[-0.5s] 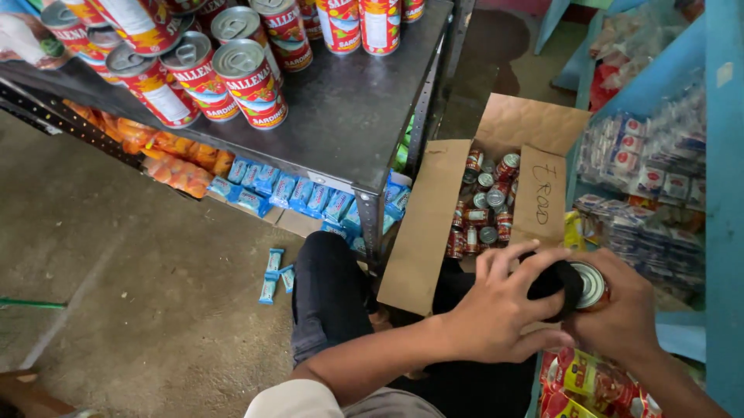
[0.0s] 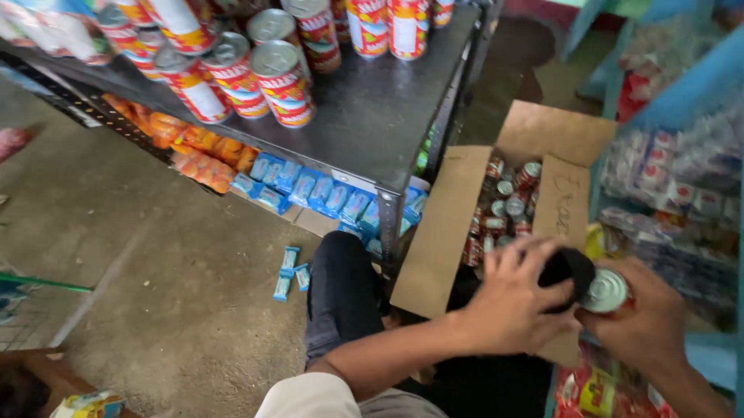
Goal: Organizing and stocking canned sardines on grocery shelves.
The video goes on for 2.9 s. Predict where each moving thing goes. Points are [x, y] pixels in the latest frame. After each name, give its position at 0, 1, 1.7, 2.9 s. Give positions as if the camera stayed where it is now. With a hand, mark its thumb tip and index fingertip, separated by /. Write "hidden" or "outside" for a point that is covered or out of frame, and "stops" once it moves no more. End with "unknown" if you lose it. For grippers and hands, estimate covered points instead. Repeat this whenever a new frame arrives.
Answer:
red sardine can: [607, 291] [588, 302] [581, 302] [608, 293]
black cloth: [566, 276] [561, 298] [546, 292] [540, 276]
left hand: [575, 334]/[571, 297] [576, 313]/[572, 291] [564, 307]/[565, 291] [528, 259]/[539, 266]
right hand: [577, 306]/[596, 264] [558, 318]/[565, 275] [563, 311]/[573, 271] [586, 289]/[609, 267]

